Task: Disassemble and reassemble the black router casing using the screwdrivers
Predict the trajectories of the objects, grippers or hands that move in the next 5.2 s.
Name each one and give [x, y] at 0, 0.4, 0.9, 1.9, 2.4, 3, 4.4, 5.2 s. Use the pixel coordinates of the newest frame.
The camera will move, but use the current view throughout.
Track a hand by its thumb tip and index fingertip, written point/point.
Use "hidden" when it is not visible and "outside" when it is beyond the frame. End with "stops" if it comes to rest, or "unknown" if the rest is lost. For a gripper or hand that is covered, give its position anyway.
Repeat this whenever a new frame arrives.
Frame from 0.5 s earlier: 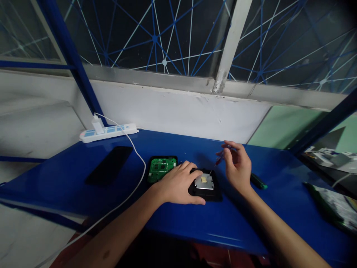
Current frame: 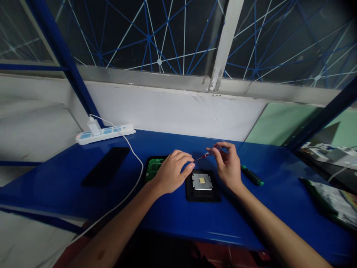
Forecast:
small purple and red screwdriver: [206, 155] [206, 155] [217, 164] [213, 168] [214, 169] [213, 169] [215, 173] [216, 171]
left hand: [194, 165]/[196, 163] [197, 172]/[195, 165] [195, 170]/[192, 163] [204, 203]/[201, 177] [203, 210]/[202, 176] stops
right hand: [214, 150]/[217, 146] [216, 148]/[219, 145] [218, 152]/[217, 146] [213, 154]/[213, 151] [214, 154]/[214, 150] [214, 154]/[214, 151] [225, 164]/[220, 160] [224, 160]/[218, 161]

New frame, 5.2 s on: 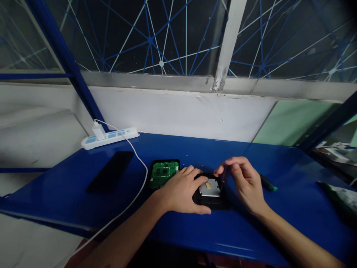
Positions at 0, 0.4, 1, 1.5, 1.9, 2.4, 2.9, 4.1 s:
right hand: [233, 165]/[226, 165] [229, 167]/[221, 165] [233, 162]/[222, 163] [234, 164]/[228, 162] [230, 173]/[228, 173] [230, 170]/[230, 169] [234, 168]/[230, 168] [234, 163]/[228, 159]

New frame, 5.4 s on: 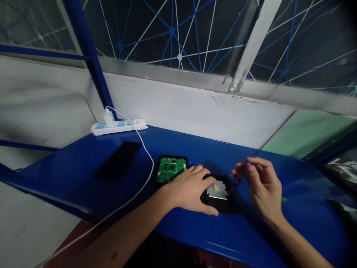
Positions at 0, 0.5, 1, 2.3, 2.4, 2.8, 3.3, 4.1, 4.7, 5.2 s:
small purple and red screwdriver: [238, 180] [237, 181] [236, 182] [234, 163] [232, 164] [232, 162] [238, 168] [218, 172] stops
left hand: [218, 217]/[217, 182] [218, 217]/[217, 182] [218, 218]/[216, 183] [223, 215]/[215, 179] [220, 186]/[213, 168] [226, 184]/[217, 173] [216, 190]/[209, 174] [212, 218]/[203, 192] [208, 214]/[200, 194] [210, 214]/[204, 189]
right hand: [249, 166]/[247, 162] [252, 169]/[248, 162] [247, 173]/[243, 162] [242, 162]/[248, 159] [240, 162]/[246, 159] [239, 161]/[245, 160] [246, 161]/[254, 154] [219, 163]/[222, 156] [219, 165]/[223, 158] [218, 167]/[221, 159]

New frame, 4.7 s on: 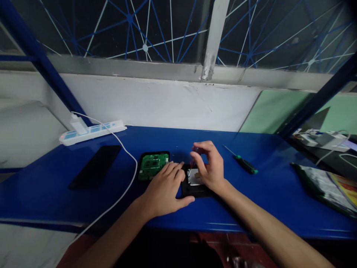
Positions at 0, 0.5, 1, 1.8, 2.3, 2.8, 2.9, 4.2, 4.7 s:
left hand: [192, 200]/[183, 183] [193, 199]/[186, 178] [193, 200]/[188, 174] stops
right hand: [192, 154]/[194, 147] [192, 156]/[193, 148] [195, 155]/[194, 146] [192, 155]/[189, 145] [198, 155]/[191, 147] [198, 155]/[191, 149] [193, 160]/[190, 154] [201, 149]/[196, 148] [200, 151]/[193, 147]

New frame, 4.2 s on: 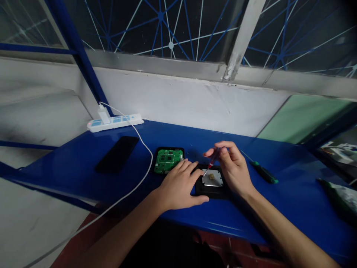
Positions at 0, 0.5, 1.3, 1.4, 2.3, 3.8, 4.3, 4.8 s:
small purple and red screwdriver: [212, 162] [210, 162] [211, 161] [211, 162] [212, 161] [241, 150] [229, 150] [229, 152]
left hand: [208, 201]/[202, 174] [208, 200]/[203, 175] [207, 200]/[202, 174] [208, 200]/[203, 174] [207, 200]/[202, 173] [208, 170]/[201, 161] [210, 143]/[205, 143] [210, 150]/[207, 151]
right hand: [222, 149]/[216, 147] [222, 151]/[213, 146] [223, 150]/[219, 144] [217, 154]/[218, 149] [217, 158]/[215, 147] [243, 136]/[243, 132] [225, 149]/[228, 147] [217, 184]/[213, 161]

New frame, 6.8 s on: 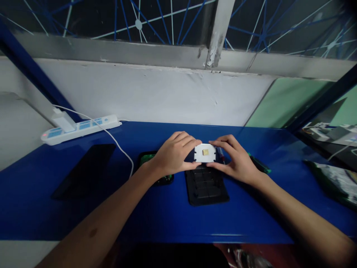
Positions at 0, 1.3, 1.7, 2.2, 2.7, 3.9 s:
silver metal plate with yellow pad: [205, 153] [206, 152] [208, 160] [204, 152] [204, 152] [210, 159]
left hand: [200, 161]/[203, 145] [211, 168]/[208, 145] [211, 172]/[212, 150] [200, 162]/[200, 144] [198, 162]/[199, 143] [214, 174]/[211, 149]
right hand: [210, 165]/[210, 143] [204, 176]/[204, 145] [204, 169]/[205, 150] [207, 162]/[208, 143] [208, 163]/[209, 143] [204, 171]/[206, 152]

